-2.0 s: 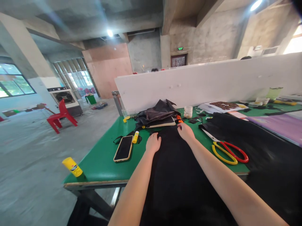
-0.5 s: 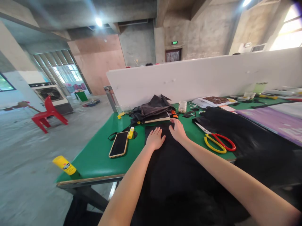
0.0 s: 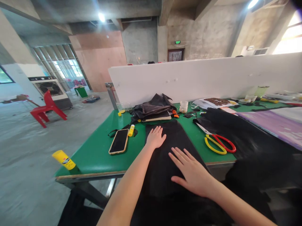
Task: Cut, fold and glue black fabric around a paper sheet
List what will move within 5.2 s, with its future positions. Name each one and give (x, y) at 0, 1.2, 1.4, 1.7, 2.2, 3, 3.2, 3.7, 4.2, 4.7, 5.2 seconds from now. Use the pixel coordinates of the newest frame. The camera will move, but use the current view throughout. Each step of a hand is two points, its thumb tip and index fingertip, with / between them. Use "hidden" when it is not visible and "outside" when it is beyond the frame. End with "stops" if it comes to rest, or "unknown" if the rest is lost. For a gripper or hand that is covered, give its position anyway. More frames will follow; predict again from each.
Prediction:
black fabric sheet: (169, 168) (171, 164) (170, 164) (169, 164) (169, 165) (169, 165) (169, 166) (168, 164) (166, 162) (169, 158) (170, 160)
left hand: (165, 135)/(163, 128) (155, 129)/(155, 127) (149, 127)/(147, 125) (146, 123)/(145, 122) (150, 129)/(151, 124) (153, 130)/(152, 127) (152, 130)/(152, 127) (154, 125)/(155, 122) stops
right hand: (173, 179)/(169, 154) (172, 136)/(171, 132) (163, 131)/(163, 127) (159, 131)/(159, 127) (159, 131)/(159, 127) (160, 131)/(160, 127) (160, 131)/(160, 127) (160, 130)/(160, 125) (158, 125)/(159, 123) (174, 119)/(175, 118) (168, 120)/(169, 119)

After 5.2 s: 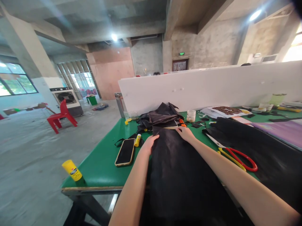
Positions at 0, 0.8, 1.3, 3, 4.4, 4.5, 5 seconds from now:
right hand: (176, 131)/(177, 129) (165, 132)/(166, 131) (163, 132)/(164, 131) (158, 132)/(159, 132) (155, 133)/(156, 134) (154, 134)/(156, 135) (164, 135)/(165, 135)

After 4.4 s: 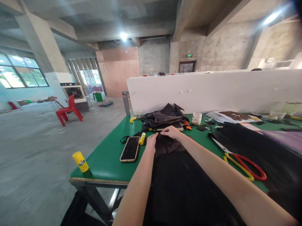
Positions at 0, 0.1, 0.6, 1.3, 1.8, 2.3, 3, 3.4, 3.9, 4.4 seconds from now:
right hand: (161, 133)/(161, 134) (160, 133)/(161, 134) (170, 135)/(170, 135) (189, 136)/(188, 136) (179, 136)/(178, 135) (165, 135)/(165, 134) (161, 132)/(162, 131) (159, 131)/(160, 130) stops

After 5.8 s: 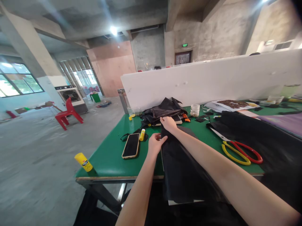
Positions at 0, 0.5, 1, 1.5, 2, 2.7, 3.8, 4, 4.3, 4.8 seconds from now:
printed paper booklet: (177, 202) (164, 164) (169, 178) (163, 154) (164, 162) (163, 162) (164, 166) (164, 166) (163, 166) hidden
left hand: (167, 137)/(162, 134) (167, 141)/(168, 140) (177, 158)/(177, 154) (171, 162)/(160, 150) (174, 176)/(174, 170) (173, 183)/(172, 178) (177, 201)/(175, 193) (180, 206)/(175, 192) (176, 205)/(175, 194) (164, 198)/(172, 192)
right hand: (161, 122)/(162, 121) (160, 124)/(162, 123) (160, 125)/(162, 124) (160, 125)/(161, 124) (159, 129)/(161, 127) (157, 132)/(159, 130) (158, 132)/(160, 130) unknown

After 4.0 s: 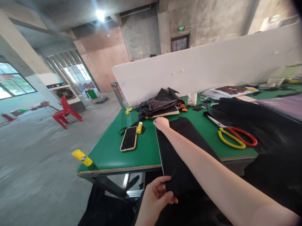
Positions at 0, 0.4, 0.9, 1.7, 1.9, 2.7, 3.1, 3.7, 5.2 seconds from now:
printed paper booklet: (160, 156) (160, 156) hidden hidden hidden (188, 186) (193, 186) hidden hidden
left hand: (175, 191)/(171, 179) (173, 189)/(172, 180) (161, 185)/(168, 179) (163, 187)/(171, 184) (163, 187)/(171, 183) (164, 184)/(172, 181) (165, 186)/(172, 185) (164, 188)/(170, 185) (166, 183)/(162, 175)

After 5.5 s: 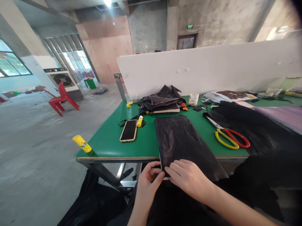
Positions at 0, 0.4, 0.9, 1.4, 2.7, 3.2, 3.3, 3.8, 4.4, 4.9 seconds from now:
black fabric sheet: (184, 148) (184, 147) (184, 147) (184, 147) hidden hidden hidden (220, 158) (228, 160) (226, 164)
printed paper booklet: hidden hidden hidden hidden (199, 147) (171, 144) (170, 143) stops
left hand: (164, 172)/(160, 164) (162, 176)/(164, 174) (160, 174)/(160, 167) (160, 174)/(165, 171) (171, 159)/(172, 155) (139, 149)/(139, 147) (136, 149)/(136, 151) (169, 172)/(171, 157) (175, 169)/(184, 156) (174, 165)/(184, 154)

